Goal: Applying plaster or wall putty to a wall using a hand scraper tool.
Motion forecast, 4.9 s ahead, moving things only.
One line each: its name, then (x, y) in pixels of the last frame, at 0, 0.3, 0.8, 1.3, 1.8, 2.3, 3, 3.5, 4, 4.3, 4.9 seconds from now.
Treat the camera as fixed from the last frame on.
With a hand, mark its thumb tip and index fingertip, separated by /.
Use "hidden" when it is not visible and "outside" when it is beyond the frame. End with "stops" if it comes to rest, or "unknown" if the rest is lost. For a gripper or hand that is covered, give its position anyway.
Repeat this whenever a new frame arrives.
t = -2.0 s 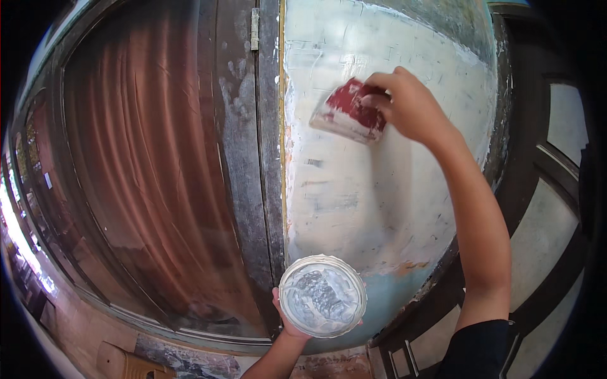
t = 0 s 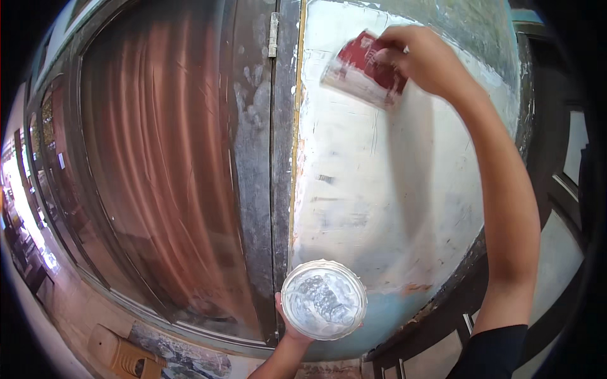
red plastic putty scraper: (365, 70) (339, 144) (348, 53) (338, 106) (329, 153) (348, 136) (347, 180) (329, 209) (337, 208) (384, 108) (406, 103)
round putty-covered lid: (323, 300) (323, 301) (325, 302) (319, 304) (315, 308) (314, 308) (313, 308) (314, 311) (313, 313) (316, 312) (327, 309)
left hand: (270, 291)/(328, 269) (266, 291)/(320, 267) (272, 292)/(328, 271) (271, 297)/(321, 275) (268, 298)/(322, 277) (268, 299)/(318, 280) (269, 300)/(322, 279) (272, 300)/(324, 281) (268, 302)/(322, 283) (270, 301)/(324, 283) (281, 301)/(333, 280)
right hand: (377, 64)/(379, 56) (358, 124)/(355, 114) (374, 77)/(378, 73) (343, 139)/(331, 113) (331, 186)/(324, 162) (348, 176)/(337, 147) (347, 210)/(339, 187) (351, 205)/(346, 200) (354, 194)/(353, 186) (407, 106)/(404, 100) (422, 101)/(422, 94)

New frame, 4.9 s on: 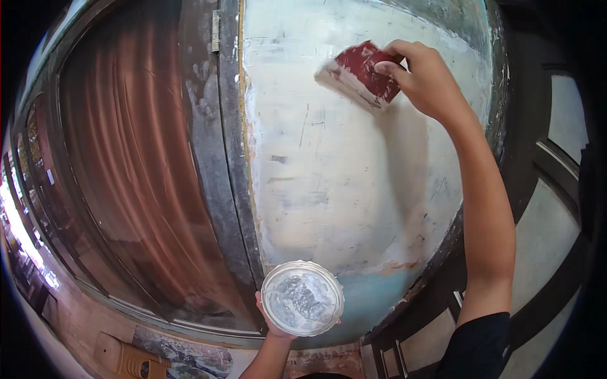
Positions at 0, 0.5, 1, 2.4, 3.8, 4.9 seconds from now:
red plastic putty scraper: (361, 77) (374, 101) (381, 157) (419, 119) (386, 255) (359, 283)
round putty-covered lid: (302, 298) (331, 295) (351, 295) (377, 280) (350, 296) (347, 302)
left hand: (253, 290)/(307, 267) (283, 287)/(336, 265) (303, 290)/(355, 264) (335, 278)/(380, 250) (305, 285)/(342, 263) (287, 291)/(320, 271)
right hand: (379, 73)/(379, 66) (393, 99)/(394, 92) (402, 147)/(402, 143) (436, 115)/(435, 111) (398, 234)/(387, 234) (366, 269)/(359, 263)

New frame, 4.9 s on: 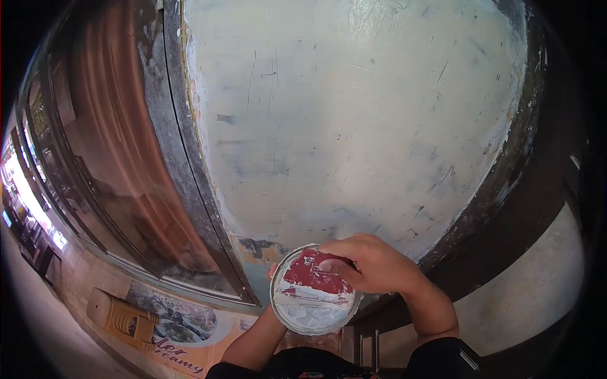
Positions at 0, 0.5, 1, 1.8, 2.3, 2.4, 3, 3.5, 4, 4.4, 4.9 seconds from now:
red plastic putty scraper: (316, 279) (307, 269) (310, 295) (320, 287) (307, 283) (300, 277) (440, 16) (354, 42) (366, 44) (353, 66) (345, 81)
round putty-covered lid: (315, 290) (315, 292) (308, 287) (281, 273) (266, 269) (266, 268) (261, 266) (247, 275) (250, 276) (252, 278) (245, 280)
left hand: (251, 265)/(291, 249) (250, 272)/(287, 256) (246, 262)/(282, 245) (221, 277)/(259, 246) (217, 286)/(252, 242) (219, 285)/(254, 239) (218, 292)/(249, 234) (207, 295)/(246, 240) (210, 292)/(249, 242) (208, 294)/(248, 244) (188, 291)/(234, 239)
right hand: (327, 264)/(322, 253) (311, 256)/(306, 247) (308, 276)/(293, 272) (317, 264)/(308, 259) (301, 250)/(295, 251) (301, 243)/(292, 247) (454, 34)/(447, 17) (356, 79)/(347, 46) (363, 81)/(350, 37) (356, 101)/(343, 58) (353, 118)/(337, 77)

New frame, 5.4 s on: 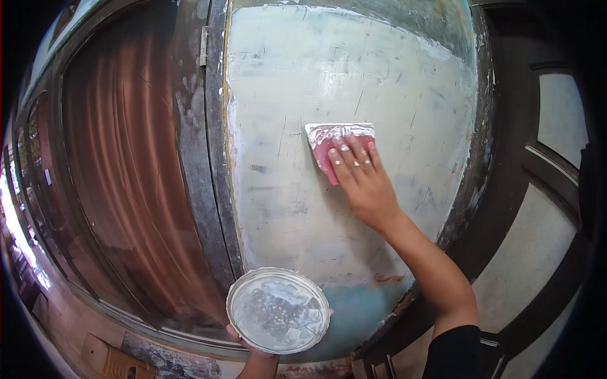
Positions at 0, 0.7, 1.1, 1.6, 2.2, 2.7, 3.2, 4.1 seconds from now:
red plastic putty scraper: (340, 150) (383, 116) (365, 159) (388, 144) (383, 150) (409, 109) (418, 104) (400, 147)
round putty-covered lid: (278, 311) (282, 308) (286, 308) (291, 308) (290, 308) (298, 310) (317, 299) (339, 314)
left hand: (229, 324)/(260, 279) (230, 323)/(260, 280) (235, 318)/(266, 280) (242, 317)/(276, 279) (239, 318)/(271, 279) (242, 316)/(284, 278) (259, 304)/(322, 261) (283, 343)/(321, 280)
right hand: (347, 176)/(334, 146) (383, 150)/(374, 116) (372, 184)/(359, 157) (387, 174)/(380, 145) (381, 180)/(371, 153) (410, 145)/(400, 114) (413, 144)/(409, 116) (398, 178)/(391, 159)

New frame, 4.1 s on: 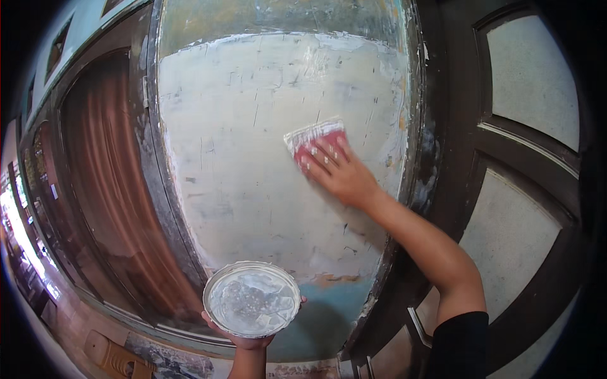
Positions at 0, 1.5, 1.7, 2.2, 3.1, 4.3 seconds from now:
red plastic putty scraper: (318, 146) (327, 197) (327, 178) (326, 176) (260, 161) (239, 181)
round putty-covered lid: (252, 299) (247, 297) (246, 295) (246, 295) (219, 279) (207, 284)
left hand: (199, 314)/(240, 269) (198, 311)/(232, 271) (199, 307)/(235, 268) (196, 308)/(235, 267) (175, 294)/(205, 258) (163, 296)/(193, 262)
right hand: (320, 176)/(307, 159) (326, 213)/(317, 194) (331, 201)/(322, 178) (328, 202)/(313, 186) (269, 143)/(272, 138) (253, 162)/(254, 158)

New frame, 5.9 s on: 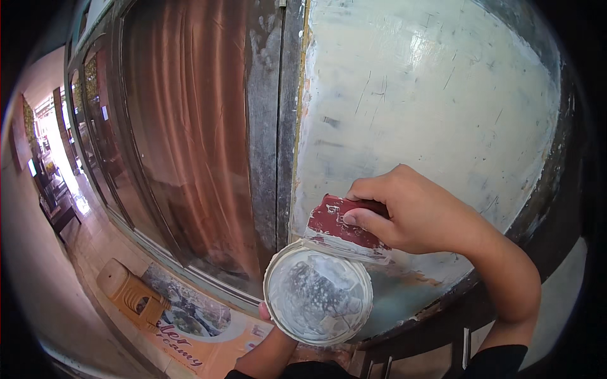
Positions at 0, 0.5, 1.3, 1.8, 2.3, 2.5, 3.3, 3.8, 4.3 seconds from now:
red plastic putty scraper: (346, 228) (326, 251) (322, 294) (353, 272) (350, 295) (350, 293) (387, 279) (475, 109) (440, 112)
round putty-covered lid: (318, 293) (323, 306) (326, 304) (322, 299) (321, 293) (316, 289) (319, 290) (320, 287) (315, 289)
left hand: (258, 290)/(301, 256) (265, 293)/(305, 263) (270, 275)/(306, 256) (274, 274)/(309, 259) (276, 275)/(312, 254) (272, 282)/(308, 254) (266, 298)/(299, 256) (267, 293)/(309, 255) (262, 296)/(306, 256)
right hand: (351, 219)/(357, 212) (333, 240)/(335, 233) (330, 281)/(328, 275) (374, 258)/(368, 258) (360, 282)/(359, 280) (348, 273)/(350, 269) (421, 289)/(428, 298) (469, 155)/(476, 163) (427, 144)/(435, 134)

